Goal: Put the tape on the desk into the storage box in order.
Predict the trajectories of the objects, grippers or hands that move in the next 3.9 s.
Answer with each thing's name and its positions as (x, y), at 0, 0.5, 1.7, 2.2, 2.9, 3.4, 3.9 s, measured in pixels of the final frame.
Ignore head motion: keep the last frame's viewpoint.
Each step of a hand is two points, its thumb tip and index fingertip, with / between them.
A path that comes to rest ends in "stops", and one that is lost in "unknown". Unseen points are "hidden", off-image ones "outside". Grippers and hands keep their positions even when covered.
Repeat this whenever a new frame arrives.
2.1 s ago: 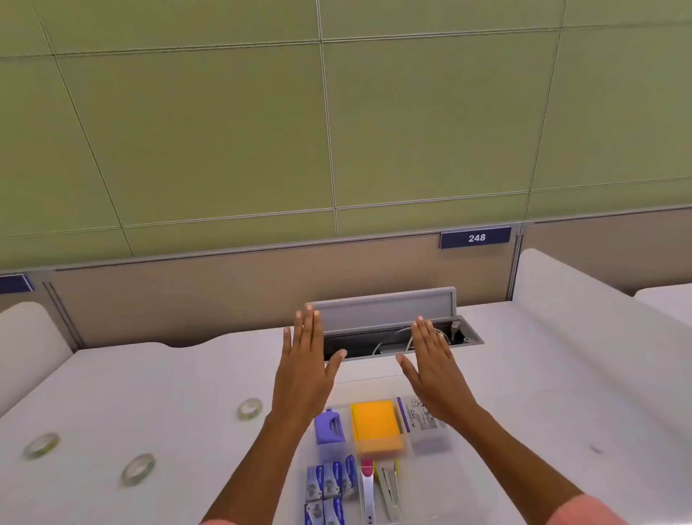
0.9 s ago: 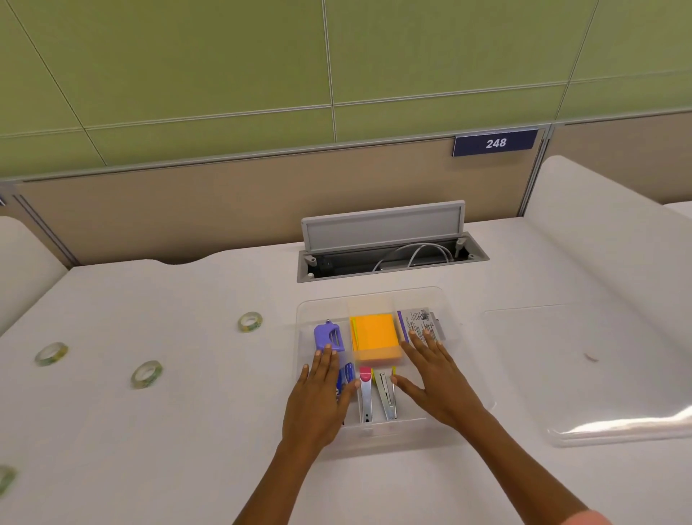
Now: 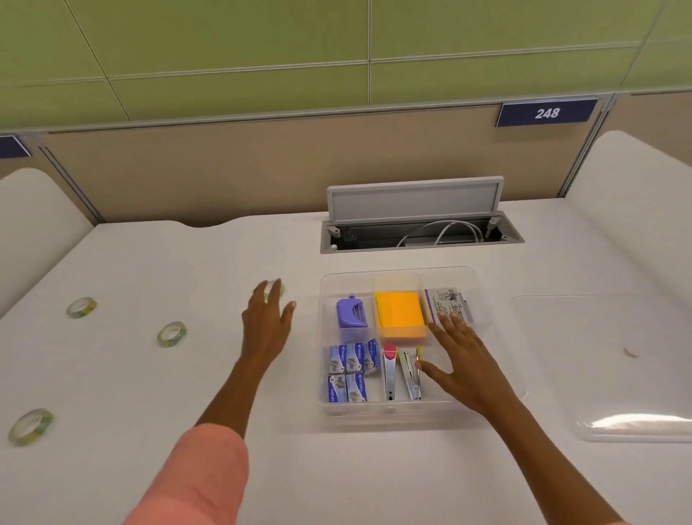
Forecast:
clear tape roll: (275, 289) (276, 290) (467, 358) (463, 358) (453, 360) stops
left hand: (289, 303)/(277, 283) (277, 299)/(270, 285) (470, 366)/(464, 336) (456, 362)/(451, 333) (440, 344)/(442, 329) (233, 345)/(215, 323) (198, 348)/(182, 325)
right hand: (422, 363)/(429, 316) (414, 359)/(428, 318) (508, 328)/(501, 310) (510, 329)/(505, 311) (495, 334)/(493, 314) (452, 348)/(459, 323) (450, 349)/(454, 326)

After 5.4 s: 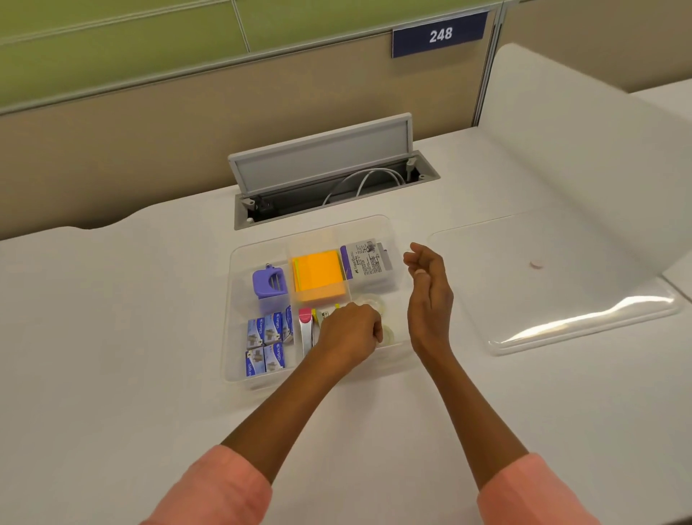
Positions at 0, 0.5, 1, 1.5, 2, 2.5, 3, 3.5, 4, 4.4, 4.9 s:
clear tape roll: (384, 334) (389, 333) (362, 328) (392, 335) stops
clear tape roll: outside outside outside outside outside outside outside (22, 350) (114, 313) (274, 284) (391, 301)
clear tape roll: outside outside outside outside outside outside outside outside (40, 354) (197, 309) (324, 307)
left hand: (376, 335)/(378, 332) (381, 329)/(387, 295) (349, 326)/(352, 293) (240, 333)/(234, 308) (42, 412)/(42, 392) outside outside outside (76, 356)/(41, 335) (221, 318)/(201, 296) (335, 321)/(329, 306)
right hand: (421, 268)/(413, 248) (414, 271)/(407, 251) (352, 279)/(349, 260) (280, 306)/(277, 287) (81, 362)/(70, 343) outside outside (7, 363)/(17, 350) (103, 328)/(108, 299) (270, 305)/(278, 264) (380, 317)/(384, 281)

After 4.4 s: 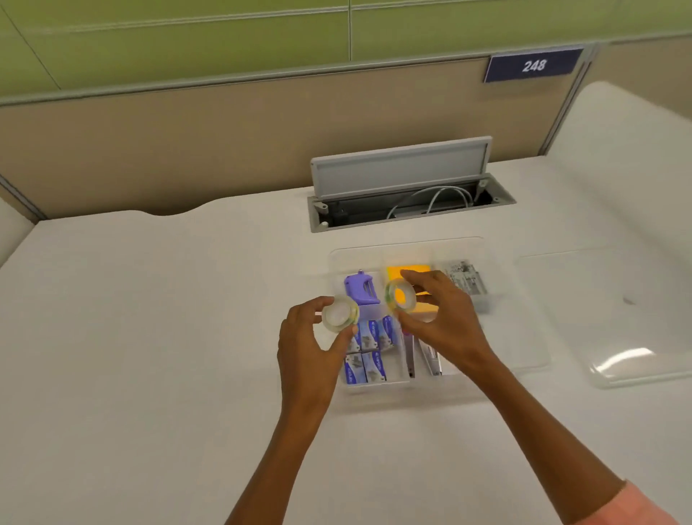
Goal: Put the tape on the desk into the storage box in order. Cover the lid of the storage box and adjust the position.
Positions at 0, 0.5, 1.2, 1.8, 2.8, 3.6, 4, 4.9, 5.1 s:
clear lid with red dot: (616, 308) (616, 308) (616, 308) (616, 308) (616, 308) (616, 308) (633, 295) (460, 196) (429, 254)
clear tape roll: (400, 294) (495, 322) stops
clear tape roll: (339, 314) (450, 324) (480, 320) hidden (481, 358) stops
left hand: (360, 325)/(338, 300) (462, 339)/(454, 322) (492, 333)/(487, 318) (507, 361)/(508, 345) (497, 352)/(499, 328) (497, 340)/(492, 317) (499, 351)/(493, 324) (359, 268)/(363, 269) (350, 302)/(348, 309)
right hand: (398, 316)/(406, 275) (484, 337)/(488, 301) (495, 319)/(504, 278) (524, 301)/(533, 274) (525, 306)/(526, 279) (586, 354)/(588, 355) (616, 345)/(615, 330) (598, 238)/(607, 226) (542, 280)/(542, 268)

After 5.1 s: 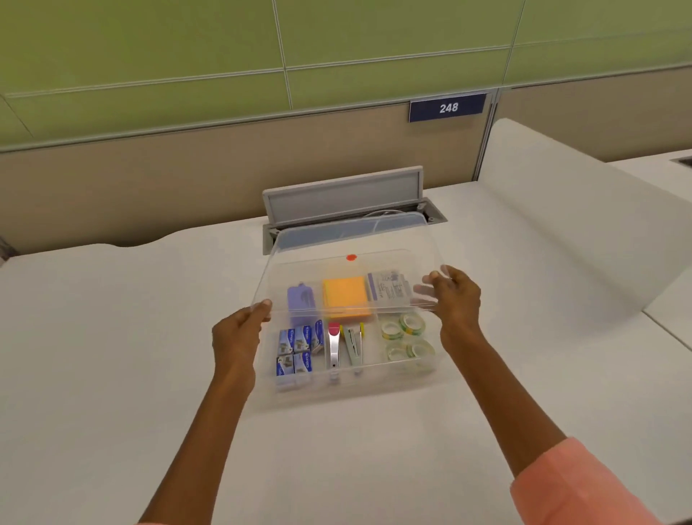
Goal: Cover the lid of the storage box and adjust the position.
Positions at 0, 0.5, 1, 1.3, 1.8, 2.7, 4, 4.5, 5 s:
transparent storage box: (351, 327) (351, 327) (351, 327) (351, 327) (351, 324) (352, 321) (358, 335) (361, 338) (354, 333)
clear lid with red dot: (351, 263) (342, 303) (349, 306) (351, 307) (349, 308) (350, 305) (355, 322) (356, 324) (351, 319)
left hand: (265, 301)/(267, 310) (260, 359)/(266, 369) (270, 363)/(265, 364) (268, 364)/(262, 366) (269, 370)/(271, 367) (268, 364)/(275, 366) (279, 250)/(271, 268) (278, 256)/(271, 276) (273, 276)/(253, 270)
right hand: (435, 276)/(439, 268) (430, 308)/(431, 305) (436, 322)/(442, 317) (444, 339)/(445, 339) (443, 335)/(445, 350) (442, 335)/(434, 339) (394, 223)/(395, 243) (386, 236)/(401, 256) (386, 260)/(402, 247)

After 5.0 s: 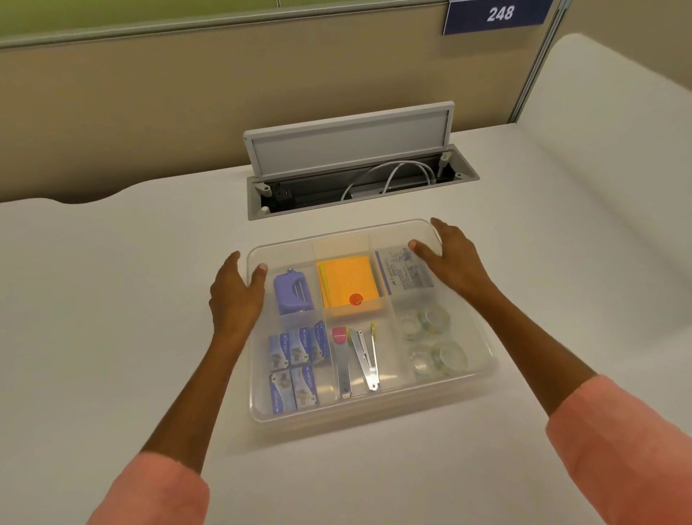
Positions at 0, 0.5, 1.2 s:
transparent storage box: (363, 325) (351, 324) (359, 344)
clear lid with red dot: (360, 310) (354, 307) (359, 329)
left hand: (261, 262)/(234, 251) (315, 340)/(254, 303) (324, 378)/(257, 309)
right hand: (411, 242)/(430, 222) (394, 335)/(420, 273) (417, 324)/(429, 275)

